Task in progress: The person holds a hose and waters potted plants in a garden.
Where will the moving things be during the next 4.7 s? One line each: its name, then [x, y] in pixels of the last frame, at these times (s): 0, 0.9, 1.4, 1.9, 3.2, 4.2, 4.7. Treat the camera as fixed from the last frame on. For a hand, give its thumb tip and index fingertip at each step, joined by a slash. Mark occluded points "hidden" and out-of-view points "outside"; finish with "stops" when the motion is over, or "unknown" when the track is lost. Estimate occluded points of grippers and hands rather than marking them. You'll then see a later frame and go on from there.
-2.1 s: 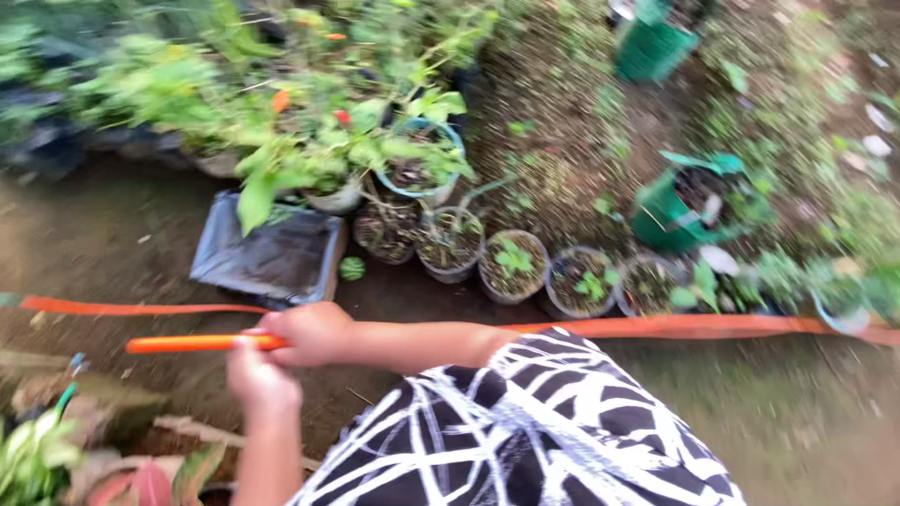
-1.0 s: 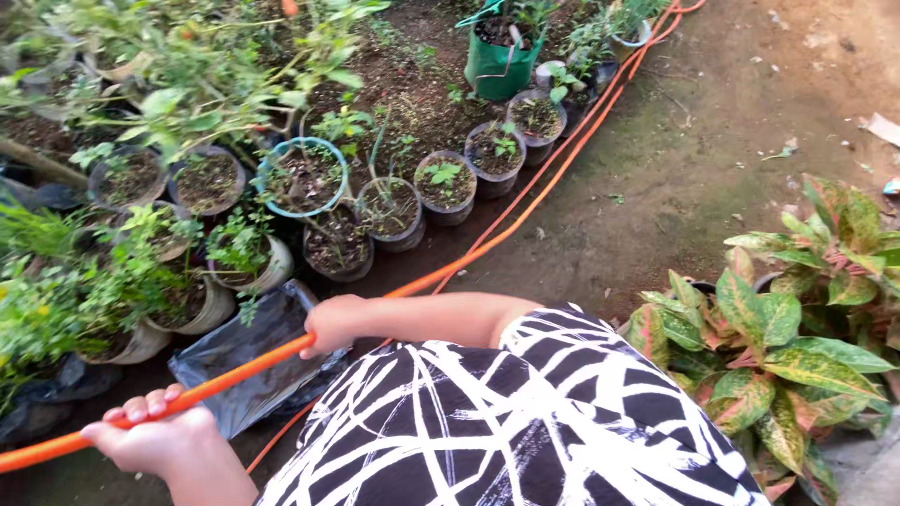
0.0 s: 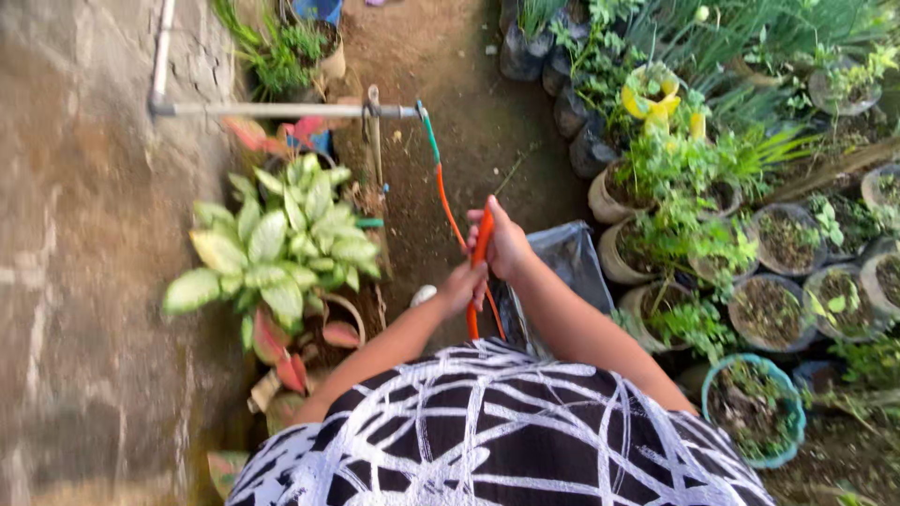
orange garden hose: [482, 242] [485, 167] [494, 158] [502, 159] [558, 192] [541, 166] [529, 168]
small tap handle: [420, 107] [408, 81] [413, 88] [413, 92] [410, 100] stops
left hand: [482, 262]/[485, 278] [414, 122]/[416, 115] [421, 123]/[415, 117] [422, 119]/[415, 116] [502, 106]/[509, 102] [509, 55]/[513, 61] [500, 51]/[504, 58]
right hand: [493, 204]/[473, 219] [519, 108]/[506, 122] [527, 106]/[514, 118] [537, 103]/[524, 117] [606, 113]/[590, 135] [563, 88]/[555, 107] [544, 106]/[538, 120]

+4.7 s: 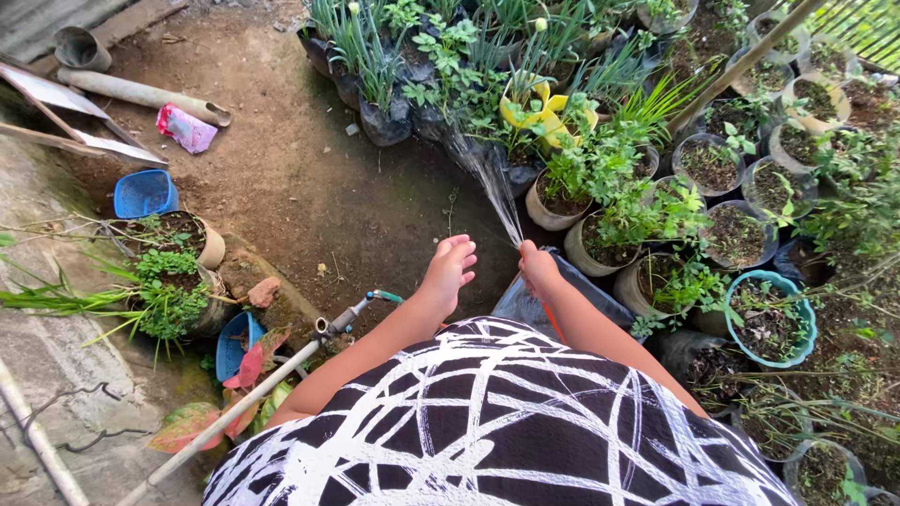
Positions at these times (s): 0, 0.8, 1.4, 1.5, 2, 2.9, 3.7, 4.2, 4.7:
orange garden hose: [550, 319] [581, 363] [604, 424] [613, 439] [653, 421] [639, 401] [633, 438] [636, 447] [667, 435]
left hand: [470, 246]/[469, 239] [481, 248]/[481, 245] [548, 284]/[543, 280] [565, 290]/[559, 287] [594, 306]/[588, 302] [589, 301]/[583, 295] [592, 299]/[584, 294] [593, 303]/[585, 298] [608, 299]/[598, 291]
right hand: [521, 246]/[528, 266] [593, 289]/[590, 309] [644, 367]/[634, 380] [665, 401]/[653, 412] [623, 349]/[611, 366] [675, 333]/[664, 353] [692, 383]/[678, 398] [686, 395]/[671, 407] [642, 358]/[625, 377]

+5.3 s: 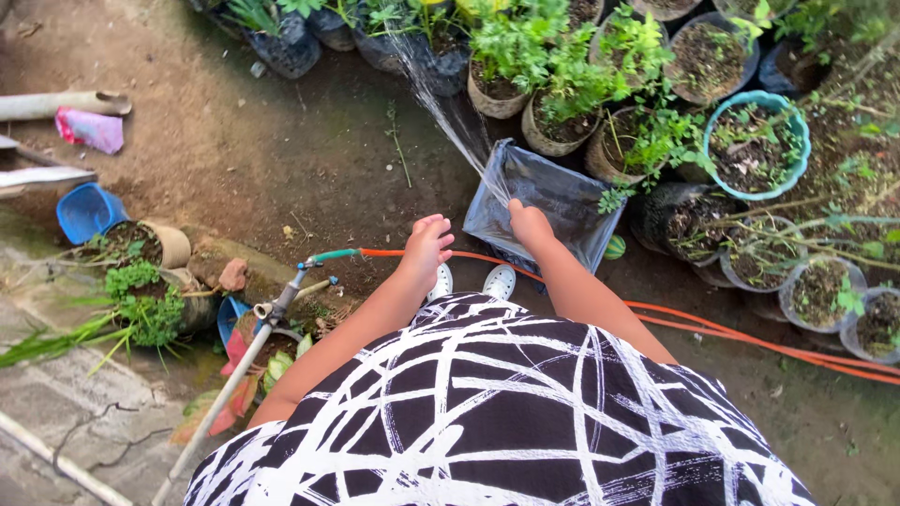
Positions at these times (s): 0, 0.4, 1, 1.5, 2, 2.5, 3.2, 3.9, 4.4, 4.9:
orange garden hose: [633, 309] [554, 283] [628, 317] [648, 359] [603, 321] [578, 271] [579, 229] [361, 31] [395, 3] outside
left hand: [445, 222]/[443, 216] [444, 221]/[441, 213] [562, 216]/[560, 205] [610, 230]/[611, 218] [492, 217]/[490, 209] [435, 217]/[430, 206] [546, 143]/[544, 131] outside outside outside
right hand: [515, 202]/[514, 227] [526, 185]/[524, 210] [692, 251]/[675, 273] [703, 302]/[686, 323] [608, 246]/[607, 267] [588, 189]/[584, 215] [598, 151]/[591, 184] outside outside outside

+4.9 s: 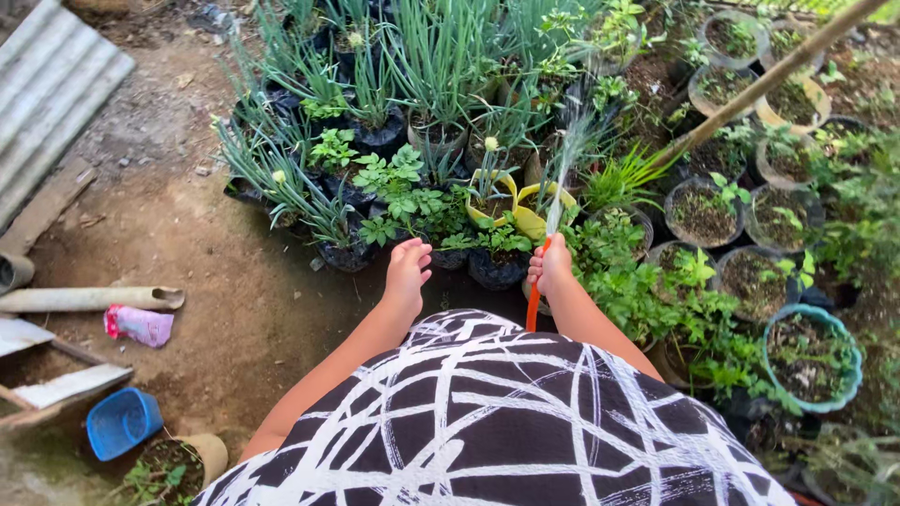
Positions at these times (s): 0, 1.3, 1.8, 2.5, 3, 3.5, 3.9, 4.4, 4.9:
orange garden hose: [533, 305] [542, 438] [558, 456] [560, 468] [573, 480] [562, 461] [574, 472] [605, 502] [391, 286]
left hand: [425, 248]/[419, 240] [317, 261]/[323, 252] [305, 272]/[309, 261] [308, 267]/[312, 257] [302, 268]/[306, 258] stops
right hand: [551, 234]/[544, 253] [418, 284]/[421, 309] [415, 291]/[421, 312] [428, 280]/[431, 303] [429, 273]/[430, 297] [422, 274]/[426, 296] [421, 277]/[425, 299] [408, 286]/[416, 304] [392, 284]/[402, 300]

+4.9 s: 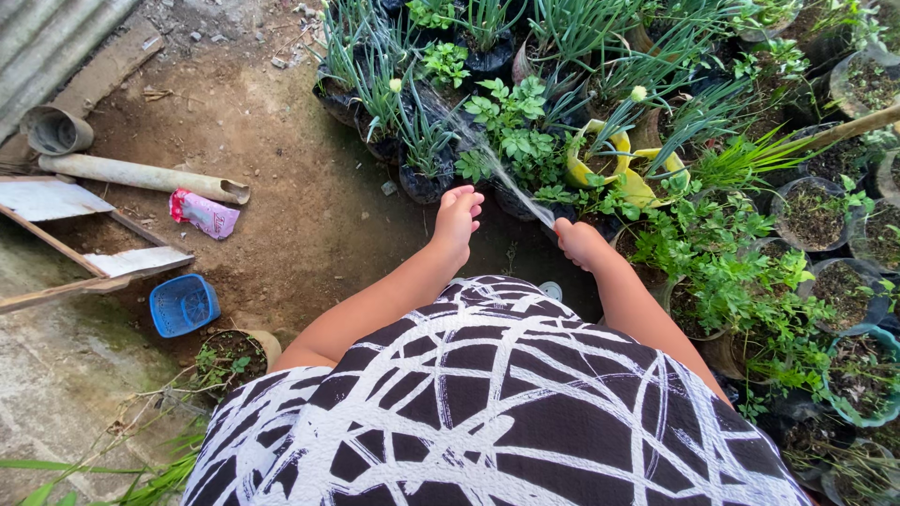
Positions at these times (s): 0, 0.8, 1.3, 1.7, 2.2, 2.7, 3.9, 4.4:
orange garden hose: [557, 229] [549, 232] [562, 217] [728, 408] [695, 388] [689, 387] [633, 348] [674, 333]
left hand: [478, 197]/[473, 188] [476, 199]/[473, 192] [473, 206]/[469, 200] [477, 206]/[473, 200] [483, 205]/[478, 196] [481, 206]/[476, 197] [573, 227]/[569, 217] [630, 219]/[625, 210]
right hand: [557, 227]/[569, 246] [549, 229]/[558, 247] [562, 210]/[571, 240] [559, 215]/[568, 237] [586, 225]/[582, 255] [574, 231]/[574, 262] [688, 283]/[669, 300] [729, 261]/[711, 279]

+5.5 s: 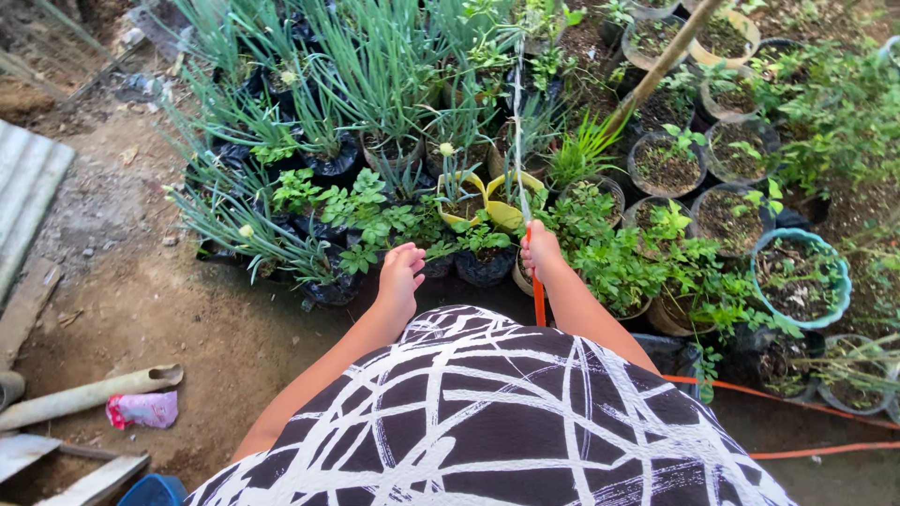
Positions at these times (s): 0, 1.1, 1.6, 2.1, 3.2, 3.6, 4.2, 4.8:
orange garden hose: [539, 298] [508, 299] [499, 300] [497, 301] [499, 301] [497, 296] [494, 301] [491, 305]
left hand: [414, 252]/[413, 244] [367, 268]/[370, 258] [357, 268]/[361, 257] [351, 270]/[352, 259] [361, 274]/[360, 263] [357, 273]/[357, 263] [351, 276]/[355, 267] unknown
right hand: [529, 223]/[529, 244] [475, 225]/[481, 248] [456, 238]/[467, 259] [453, 236]/[464, 259] [453, 234]/[464, 256] [451, 232]/[462, 254] [445, 241]/[458, 261] [445, 249]/[457, 267]

